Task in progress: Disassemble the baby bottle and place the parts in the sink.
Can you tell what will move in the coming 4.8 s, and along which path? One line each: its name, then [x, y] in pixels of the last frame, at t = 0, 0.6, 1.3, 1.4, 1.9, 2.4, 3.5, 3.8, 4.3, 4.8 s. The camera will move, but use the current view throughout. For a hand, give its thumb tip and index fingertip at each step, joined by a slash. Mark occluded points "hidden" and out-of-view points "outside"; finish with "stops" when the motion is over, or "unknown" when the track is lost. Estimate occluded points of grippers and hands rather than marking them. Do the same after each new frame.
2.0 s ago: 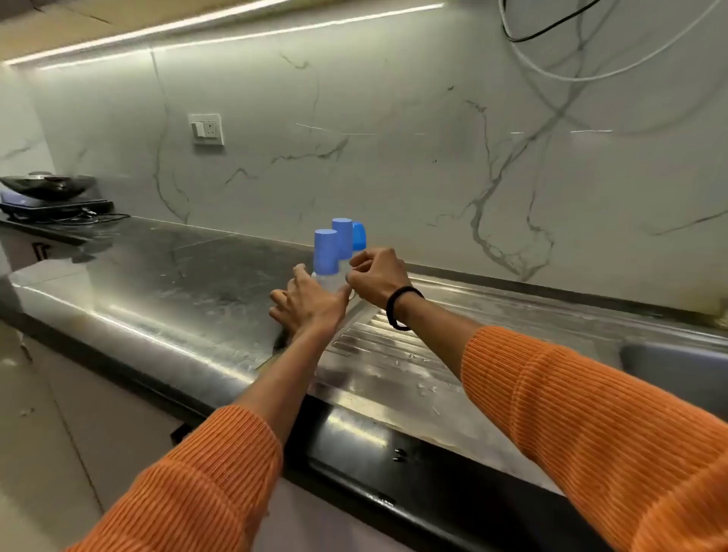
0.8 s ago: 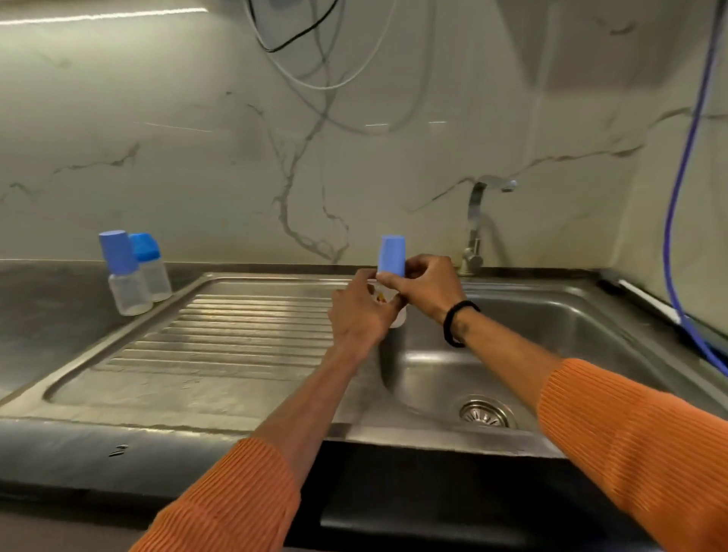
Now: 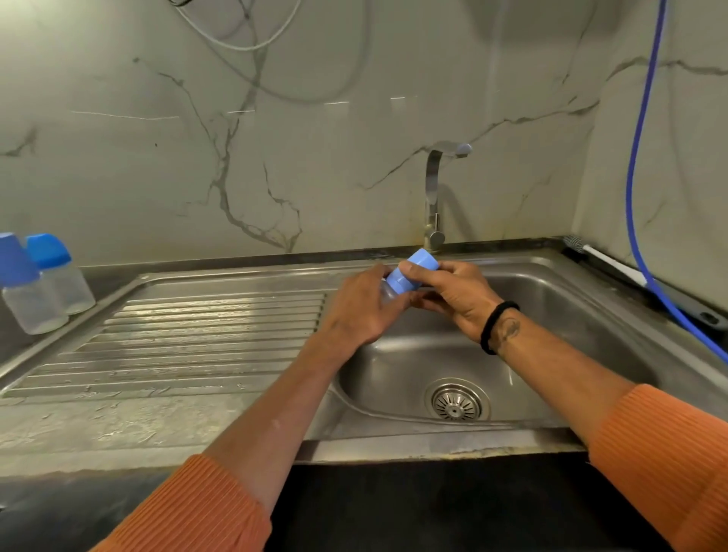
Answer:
clear baby bottle with colorful print: [386, 291] [380, 289] [389, 305] [388, 303] [378, 294] [383, 304] [391, 294] [393, 298] [392, 313] [385, 292]
light blue bottle cap: [419, 265] [424, 266] [462, 402] [462, 403] [448, 396] [434, 379] [466, 390] stops
light blue screw ring: [398, 282] [391, 280] [403, 297] [405, 294] [399, 278] [388, 273] [411, 296] [411, 295] [411, 291] [386, 258]
clear silicone nipple: hidden hidden [422, 290] [423, 286] [416, 267] [399, 257] hidden hidden [430, 281] [379, 241]
left hand: [416, 291]/[394, 278] [407, 286]/[385, 283] [420, 310]/[396, 290] [422, 306]/[399, 287] [415, 286]/[392, 273] [406, 273]/[387, 282] [423, 315]/[391, 291] [425, 319]/[395, 292] [428, 309]/[405, 297] [374, 250]/[388, 270]
right hand: [403, 267]/[406, 271] [410, 259]/[409, 266] [451, 401]/[464, 393] [455, 404]/[466, 395] [461, 388]/[465, 385] [439, 368]/[446, 373] [403, 286]/[403, 295] [407, 290]/[404, 296] [417, 311]/[403, 277] [391, 302]/[393, 289]

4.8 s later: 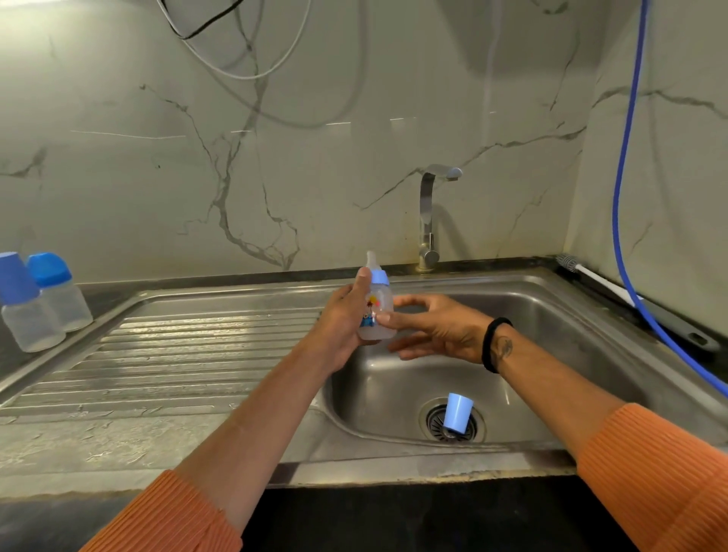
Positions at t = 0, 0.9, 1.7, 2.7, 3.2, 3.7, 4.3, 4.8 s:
clear baby bottle with colorful print: [377, 312] [392, 316] [422, 392] [432, 419] stops
light blue screw ring: [379, 278] hidden [371, 307] [376, 302] [379, 307] [383, 301] [385, 303] [379, 306]
clear silicone nipple: [372, 261] [352, 285] [355, 293] [396, 306] [397, 307] [397, 297] hidden hidden
left hand: [367, 270]/[381, 289] [385, 284]/[375, 295] [389, 286]/[367, 295] [392, 305]/[378, 293] [382, 301]/[389, 298] [387, 292]/[387, 290] [393, 295]/[384, 291] [386, 299]/[379, 294]
right hand: [384, 321]/[387, 307] [386, 343]/[395, 310] [431, 410]/[438, 385] [394, 295]/[397, 304] [382, 313]/[386, 299] [392, 299]/[392, 292] [393, 299]/[396, 298] [392, 306]/[387, 300]

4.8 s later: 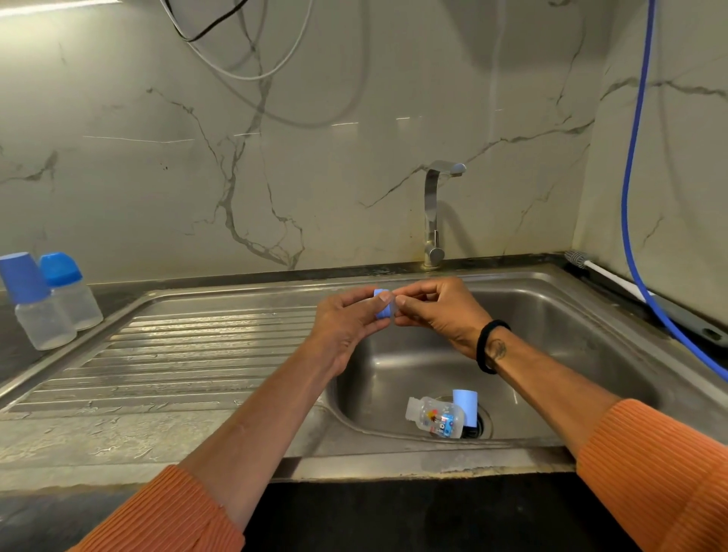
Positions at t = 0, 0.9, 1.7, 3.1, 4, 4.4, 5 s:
light blue screw ring: [383, 303] [390, 302] [378, 301] [394, 294] [393, 307] [400, 308] [461, 390]
clear silicone nipple: hidden hidden hidden [381, 299] hidden hidden [404, 356]
left hand: [390, 296]/[383, 291] [392, 289]/[395, 289] [381, 279]/[383, 295] [402, 298]/[411, 290] [391, 295]/[388, 293] [398, 299]/[391, 301] [402, 348]/[403, 345]
right hand: [396, 303]/[391, 297] [402, 297]/[403, 293] [388, 302]/[388, 291] [406, 296]/[407, 294] [397, 316]/[403, 285] [399, 320]/[396, 297] [478, 401]/[469, 384]

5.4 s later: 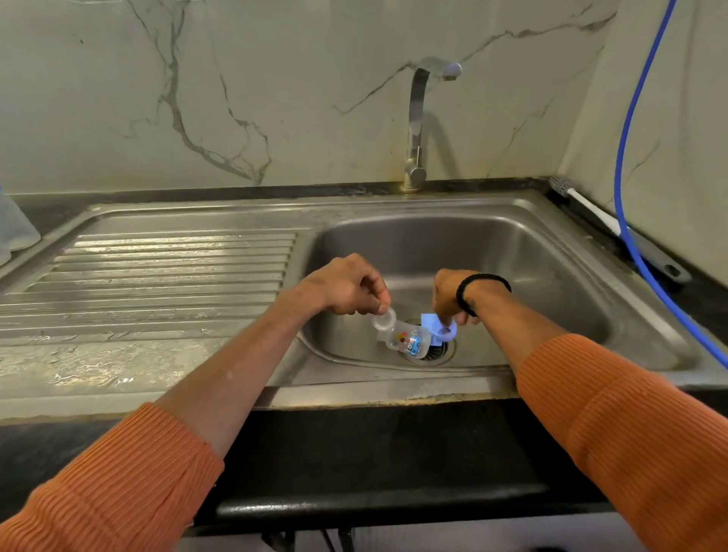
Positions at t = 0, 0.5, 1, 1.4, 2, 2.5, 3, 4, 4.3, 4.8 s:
light blue screw ring: [445, 330] [463, 353] stops
clear silicone nipple: [384, 320] [387, 315] hidden hidden hidden hidden hidden [376, 346] stops
plain clear baby bottle: outside outside outside outside outside outside outside [391, 263] [400, 264] [400, 278]
light blue bottle cap: outside outside outside outside outside outside outside [368, 197] [371, 202] [359, 199]
light blue screw ring: outside outside outside outside outside outside outside [375, 225] [382, 225] [380, 239]
left hand: [382, 309]/[385, 305] [384, 306]/[388, 300] [396, 303]/[395, 293] [364, 253]/[362, 247] [8, 227]/[9, 231] outside [15, 234]/outside [375, 206]/[379, 220] [388, 211]/[373, 206] [375, 209]/[349, 200]
right hand: [450, 323]/[447, 315] [403, 280]/[395, 286] [407, 287]/[404, 290] [362, 249]/[366, 242] [83, 237]/[86, 231] outside outside/[30, 196] [376, 230]/[373, 243] [376, 244]/[377, 235] [370, 256]/[381, 246]

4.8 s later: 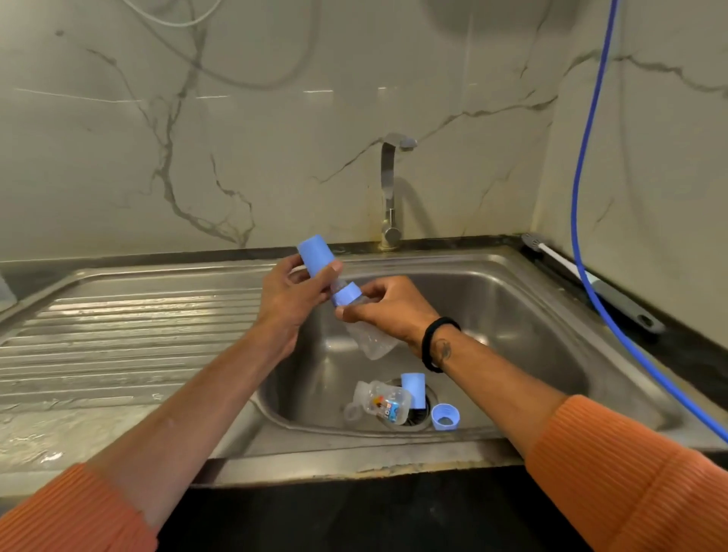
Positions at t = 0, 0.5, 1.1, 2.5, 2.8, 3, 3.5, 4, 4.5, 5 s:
plain clear baby bottle: [372, 336] [423, 358] [396, 355] [344, 292] [347, 295] [347, 301] [345, 303] [372, 391] [357, 391] [385, 369]
light blue bottle cap: [316, 256] [314, 312] [307, 445] stops
light blue screw ring: [348, 296] [391, 328] [384, 318] [384, 269] [385, 274] [389, 286] [391, 289] [396, 333] [394, 337] [374, 315]
clear silicone nipple: [337, 282] [377, 320] [378, 302] [402, 265] [404, 273] [406, 278] [410, 290] [402, 304] [395, 317] [361, 312]
left hand: [341, 266]/[319, 259] [349, 319]/[332, 314] [359, 388]/[332, 356] [335, 263]/[353, 295] [338, 269]/[353, 305] [343, 266]/[348, 301] [337, 275]/[343, 308] [385, 389]/[369, 366] [357, 387]/[365, 356] [353, 305]/[357, 296]
right hand: [337, 313]/[351, 303] [389, 351]/[402, 337] [372, 339]/[393, 333] [382, 288]/[370, 257] [384, 290]/[373, 261] [378, 270]/[373, 277] [386, 285]/[374, 271] [379, 327]/[388, 326] [376, 332]/[393, 328] [372, 317]/[374, 303]

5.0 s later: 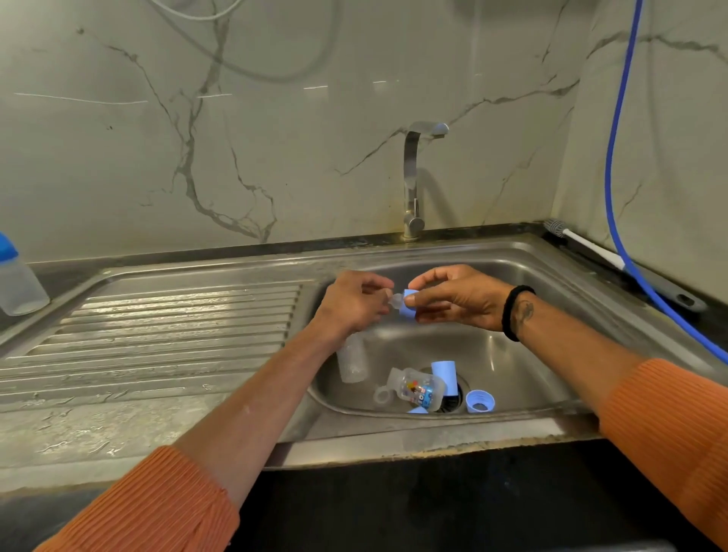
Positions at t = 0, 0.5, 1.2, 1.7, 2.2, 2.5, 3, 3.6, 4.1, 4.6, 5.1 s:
light blue screw ring: [408, 303] [401, 292] [393, 278] [386, 276] [397, 276] [401, 272] [393, 266] [376, 290] [387, 327] [392, 405] hidden
clear silicone nipple: [395, 300] [390, 291] [373, 287] [386, 282] [399, 278] [398, 278] [398, 279] [397, 279] [457, 397] [457, 397] hidden
left hand: [387, 293]/[389, 285] [390, 288]/[388, 283] [384, 288]/[382, 286] [376, 291]/[382, 282] [385, 263]/[389, 279] [396, 276]/[399, 281] [390, 272]/[375, 266] [375, 277]/[375, 280] [394, 331]/[392, 316] [402, 357]/[394, 336] [283, 281]/[294, 277]
right hand: [408, 305]/[408, 291] [402, 278]/[392, 287] [393, 293]/[391, 269] [378, 291]/[382, 261] [381, 293]/[400, 276] [389, 285]/[398, 270] [380, 285]/[392, 268] [402, 282]/[407, 284] [455, 352]/[448, 341] [436, 340]/[433, 332] [300, 284]/[295, 281]

